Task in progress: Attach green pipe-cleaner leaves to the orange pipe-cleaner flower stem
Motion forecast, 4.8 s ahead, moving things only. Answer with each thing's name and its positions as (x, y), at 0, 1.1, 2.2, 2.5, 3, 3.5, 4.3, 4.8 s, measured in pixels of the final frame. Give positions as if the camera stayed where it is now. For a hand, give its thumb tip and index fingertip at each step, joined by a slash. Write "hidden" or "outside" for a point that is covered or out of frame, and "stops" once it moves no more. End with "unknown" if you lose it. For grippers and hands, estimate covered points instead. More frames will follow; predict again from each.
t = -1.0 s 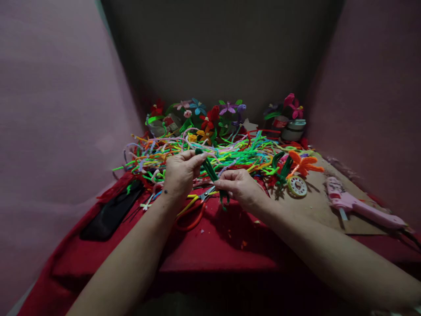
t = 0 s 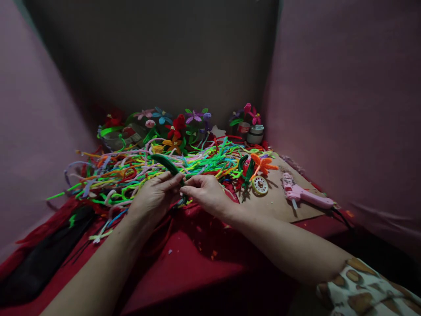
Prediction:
dark green pipe-cleaner leaf: (167, 164) (182, 165) (181, 161) (183, 165) (183, 159) (186, 157) (188, 168) (189, 167)
orange pipe-cleaner flower: (262, 164) hidden (196, 163) (194, 165) (197, 166) (198, 163) (193, 162) (194, 161)
yellow-green tape roll: (260, 185) hidden (195, 197) (195, 199) (193, 198) (197, 195) stops
left hand: (185, 178)/(184, 175) (190, 182)/(192, 177) (187, 179)/(193, 179) (192, 182)/(195, 188) (191, 183)/(188, 193) (190, 182)/(187, 183) (189, 185)/(194, 184) (192, 182)/(194, 185)

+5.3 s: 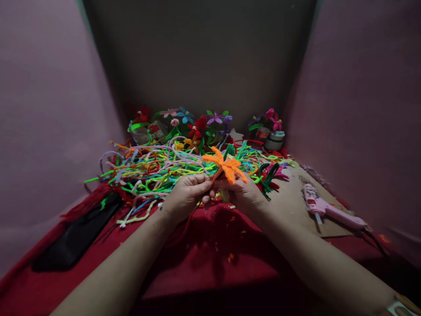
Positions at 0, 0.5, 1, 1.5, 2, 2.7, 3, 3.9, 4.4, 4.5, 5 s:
dark green pipe-cleaner leaf: (228, 152) (237, 156) (234, 172) (222, 159) (221, 154) (218, 159) (218, 163) (227, 171) (239, 164) (236, 162) (233, 157)
orange pipe-cleaner flower: (225, 165) (225, 161) (226, 165) (225, 160) (229, 160) (228, 156) (226, 159) (228, 161) (230, 159) (231, 156) (233, 157)
left hand: (217, 183)/(215, 192) (210, 183)/(212, 187) (214, 193)/(213, 203) (215, 182)/(216, 191) (216, 181)/(208, 194) (218, 185)/(215, 190) (210, 182)/(212, 189) (214, 182)/(214, 190) (217, 183)/(217, 191) (219, 186)/(216, 193) (218, 179)/(212, 191)

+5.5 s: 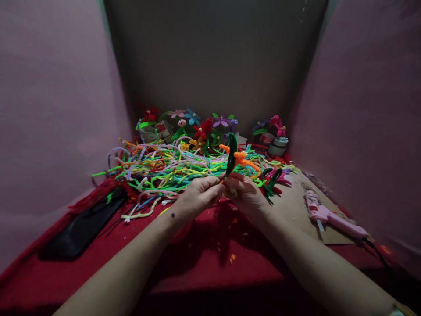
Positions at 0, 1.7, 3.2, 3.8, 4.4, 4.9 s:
dark green pipe-cleaner leaf: (232, 154) (234, 171) (232, 154) (228, 166) (233, 168) (237, 169)
left hand: (226, 187)/(225, 195) (218, 181)/(218, 191) (223, 184)/(224, 194) (220, 183)/(220, 191) (219, 186)/(222, 189) (224, 182)/(223, 193)
right hand: (226, 180)/(225, 182) (220, 183)/(216, 179) unknown

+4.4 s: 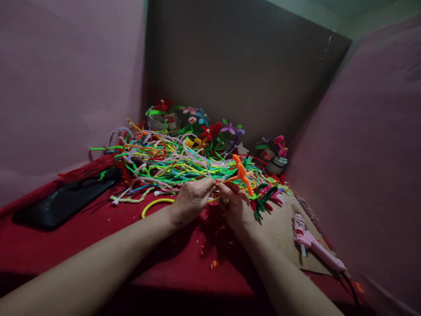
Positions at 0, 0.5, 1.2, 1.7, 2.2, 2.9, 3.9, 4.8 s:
dark green pipe-cleaner leaf: (234, 174) (238, 177) (243, 177) (239, 160) (234, 163) hidden hidden (239, 166)

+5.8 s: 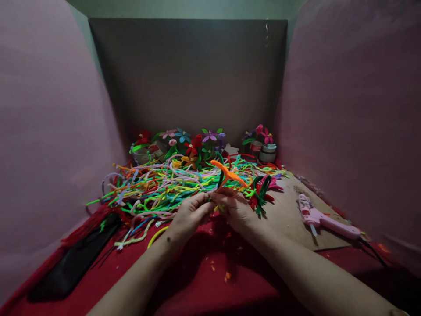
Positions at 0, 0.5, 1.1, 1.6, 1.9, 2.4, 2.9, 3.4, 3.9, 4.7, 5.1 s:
dark green pipe-cleaner leaf: (221, 177) hidden hidden (220, 180) (226, 170) (220, 172) (216, 176) (216, 175) (219, 175) (224, 179) (227, 180)
orange pipe-cleaner flower: (228, 174) (228, 174) (227, 173) (220, 168) (223, 167) (227, 171) (223, 169) (223, 168) (226, 169) (229, 175) (225, 171)
left hand: (216, 203)/(215, 207) (212, 198)/(210, 209) (217, 201)/(216, 210) (213, 199)/(214, 203) (211, 201)/(214, 200) (215, 201)/(217, 204) (211, 198)/(210, 207) stops
right hand: (212, 196)/(213, 196) (211, 197)/(207, 196) (213, 197)/(213, 198) (210, 200)/(208, 196) (211, 199)/(206, 196) (213, 195)/(213, 196) (208, 200)/(203, 199) (210, 198)/(204, 200) (212, 196)/(209, 202) (209, 198)/(206, 202) (209, 198)/(202, 195)

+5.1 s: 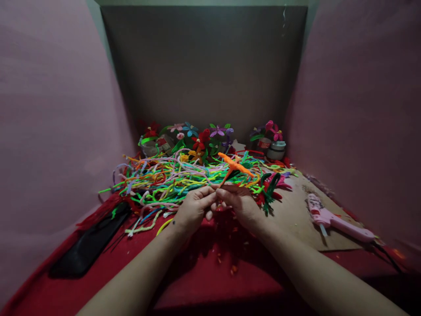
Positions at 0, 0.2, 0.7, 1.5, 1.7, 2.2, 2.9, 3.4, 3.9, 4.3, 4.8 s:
dark green pipe-cleaner leaf: (236, 175) (231, 173) (234, 173) (238, 171) (236, 168) (230, 168) (229, 174) (232, 170) (235, 166) (226, 161) (227, 170)
left hand: (220, 192)/(218, 201) (219, 192)/(220, 195) (222, 195)/(227, 192) (219, 191)/(217, 200) (219, 191)/(218, 200) (222, 197)/(223, 194) (220, 192)/(219, 200) stops

